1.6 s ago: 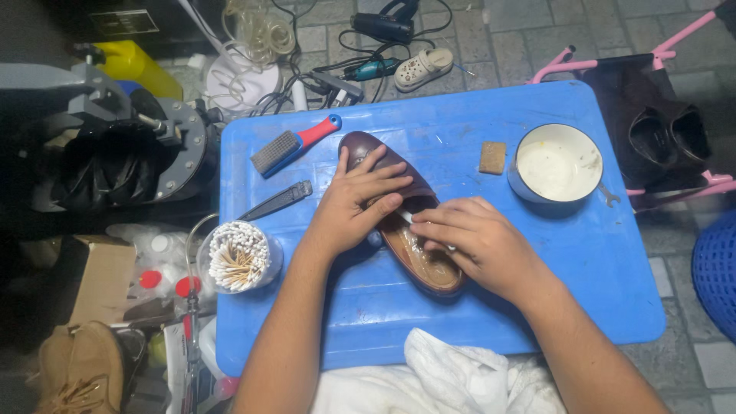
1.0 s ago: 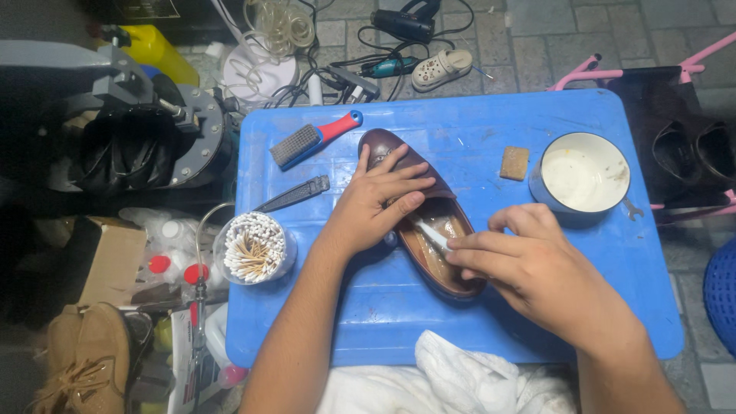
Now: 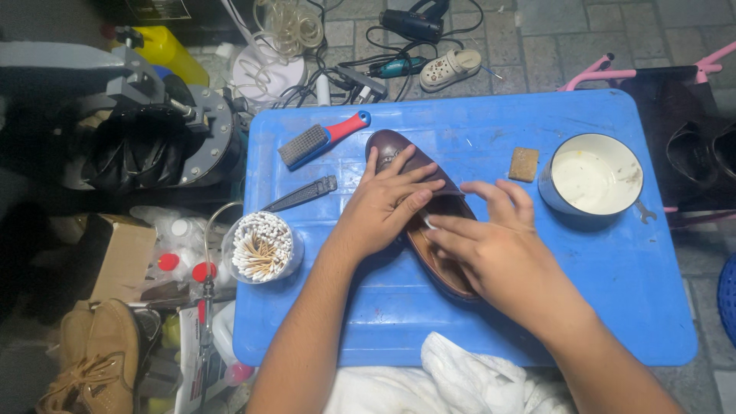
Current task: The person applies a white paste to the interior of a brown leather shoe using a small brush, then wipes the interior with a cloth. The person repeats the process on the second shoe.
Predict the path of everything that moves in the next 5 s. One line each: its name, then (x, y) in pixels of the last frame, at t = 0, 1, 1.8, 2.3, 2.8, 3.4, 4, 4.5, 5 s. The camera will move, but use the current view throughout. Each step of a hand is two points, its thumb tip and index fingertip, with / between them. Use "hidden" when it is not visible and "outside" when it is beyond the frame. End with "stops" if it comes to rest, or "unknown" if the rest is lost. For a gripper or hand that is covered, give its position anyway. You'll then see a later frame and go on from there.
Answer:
brown leather loafer: (425, 215) (429, 217) (435, 217) (434, 216) (434, 216) (443, 224) (436, 222) (433, 218) (430, 218)
white toothbrush: (430, 224) (454, 218) (467, 217) (476, 234) (470, 241) (678, 194) (666, 205) (511, 273) (478, 238)
left hand: (426, 195)/(441, 184) (427, 195)/(442, 186) (436, 208)/(443, 184) outside outside (456, 227)/(454, 200) (437, 192)/(440, 184) stops
right hand: (446, 258)/(430, 235) (478, 254)/(452, 228) (493, 256)/(465, 224) (514, 271)/(485, 241) (505, 273)/(485, 243) (731, 202)/(725, 198) (690, 212)/(691, 211) (549, 304)/(551, 288) (506, 281)/(497, 264)

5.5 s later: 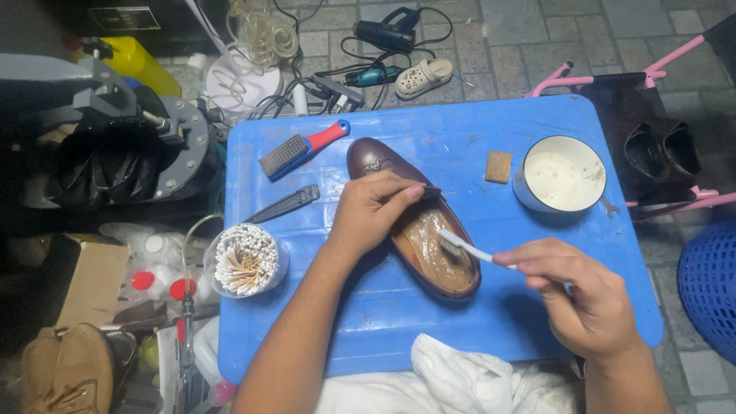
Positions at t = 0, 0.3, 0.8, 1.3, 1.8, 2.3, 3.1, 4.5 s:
white toothbrush: (497, 260) (525, 239) (537, 232) (522, 232) (456, 239) (460, 252) (440, 241) (429, 246)
left hand: (419, 193)/(421, 185) (422, 193)/(420, 178) (449, 239)/(449, 223) (425, 217)/(420, 209) (335, 187)/(337, 160) (345, 219)/(338, 213) (424, 214)/(414, 164) (416, 210)/(427, 182)
right hand: (525, 273)/(521, 265) (569, 239)/(568, 237) (600, 228)/(585, 232) (575, 233)/(564, 232) (487, 279)/(465, 259) (497, 296)/(473, 276) (458, 268)/(432, 251) (440, 259)/(438, 249)

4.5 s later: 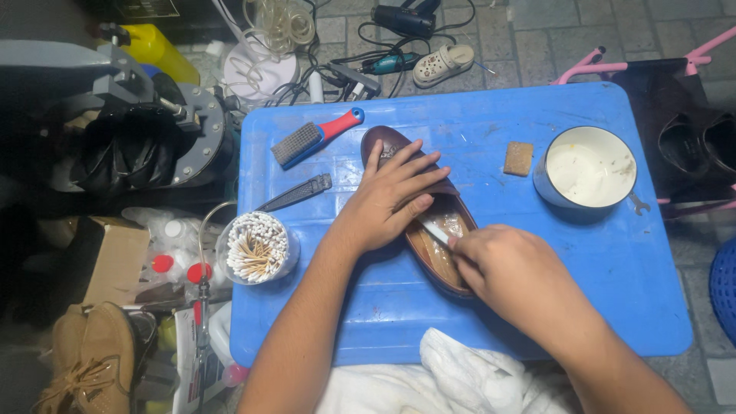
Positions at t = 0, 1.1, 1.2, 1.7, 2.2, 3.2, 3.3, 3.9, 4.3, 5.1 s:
white toothbrush: (446, 239) (459, 240) (473, 226) (462, 224) (455, 219) (639, 200) (659, 192) (518, 249) (484, 246) (467, 234)
left hand: (433, 202)/(446, 173) (437, 205)/(452, 176) (437, 208)/(454, 179) (437, 210)/(457, 178) (434, 200)/(452, 167) (432, 198)/(448, 166) (434, 198)/(447, 166) stops
right hand: (457, 253)/(456, 243) (470, 260)/(469, 249) (474, 246)/(474, 238) (467, 241)/(466, 229) (460, 236)/(457, 223) (673, 212)/(678, 194) (691, 211)/(697, 191) (564, 270)/(553, 248) (495, 273)/(492, 256) (443, 225)/(443, 222)

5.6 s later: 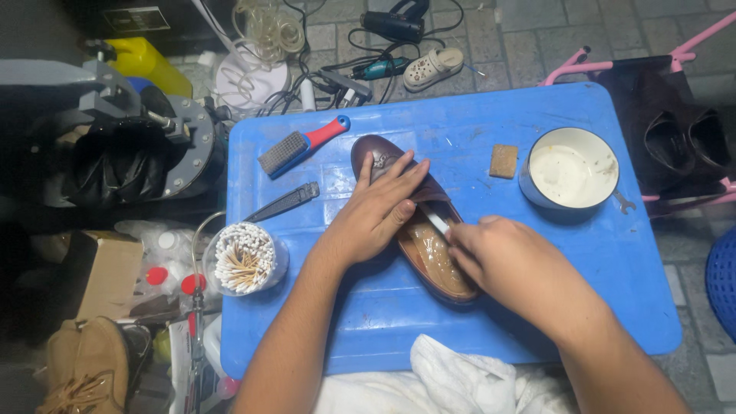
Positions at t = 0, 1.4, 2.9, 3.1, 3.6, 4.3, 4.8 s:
white toothbrush: (444, 229) (433, 245) (452, 237) (447, 236) (461, 248) (453, 225) (498, 279)
left hand: (416, 203)/(427, 161) (417, 202)/(429, 163) (413, 197)/(435, 168) stops
right hand: (455, 259)/(456, 249) (443, 270)/(457, 259) (463, 263)/(465, 247) (472, 263)/(469, 248) (491, 266)/(489, 256) (477, 261)/(478, 249) (522, 283)/(523, 269)

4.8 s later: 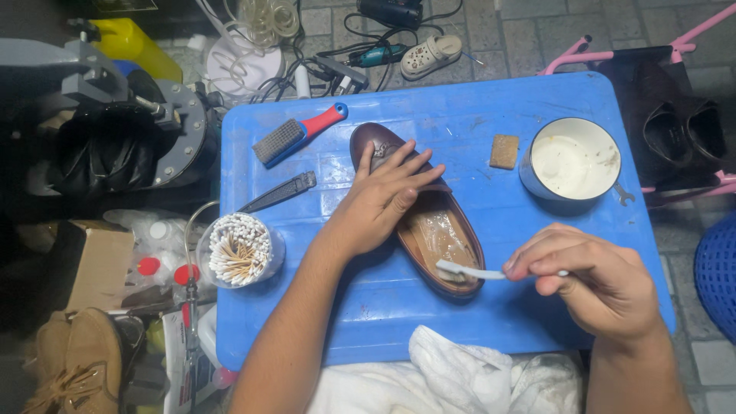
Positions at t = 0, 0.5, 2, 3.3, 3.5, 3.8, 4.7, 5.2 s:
brown leather loafer: (416, 210) (405, 207) (416, 235) (412, 233) (415, 226) (423, 227) stops
white toothbrush: (501, 274) (511, 234) (488, 241) (679, 189) (636, 176) (641, 179) (616, 180) (616, 180)
white cloth towel: (446, 380) (446, 380) (446, 380) (446, 380) (446, 380) (446, 380) (475, 371) (499, 358)
left hand: (418, 192)/(439, 167) (422, 183)/(412, 154) (443, 278)/(411, 184) (420, 284)/(420, 189) (425, 279)/(435, 182) (443, 301)/(432, 246) (474, 349)/(480, 339) (494, 313)/(498, 259)
right hand: (525, 278)/(527, 264) (532, 252)/(539, 238) (461, 278)/(472, 265) outside (702, 170)/(711, 183) (708, 201)/(732, 193) (526, 325)/(516, 309) (618, 383)/(579, 351)

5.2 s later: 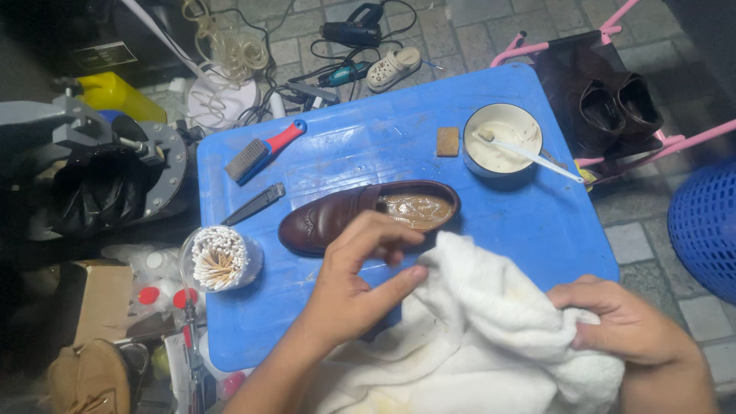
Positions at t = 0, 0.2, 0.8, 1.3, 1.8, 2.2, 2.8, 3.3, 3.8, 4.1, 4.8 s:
white cloth towel: (471, 339) (469, 346) (473, 362) (478, 365) (463, 376) (448, 368) (436, 352) (399, 367) (425, 377) (397, 373) (389, 339)
left hand: (422, 279)/(420, 232) (436, 296)/(438, 218) (437, 376)/(457, 332) (388, 357)/(388, 354) (418, 379)/(428, 340) (407, 309)/(419, 288) (333, 343)/(343, 321) (368, 399)/(374, 367) (406, 356)/(405, 346) (363, 372)/(405, 328) (333, 326)/(331, 302)
right hand: (557, 338)/(526, 316) (580, 329)/(539, 323) (601, 348)/(556, 288) (644, 352)/(619, 353) (463, 355)/(441, 308) (554, 287)/(576, 292) (574, 292)/(545, 294) (478, 336)/(438, 333) (408, 358)/(396, 340) (440, 324)/(434, 317) (455, 316)/(440, 305)

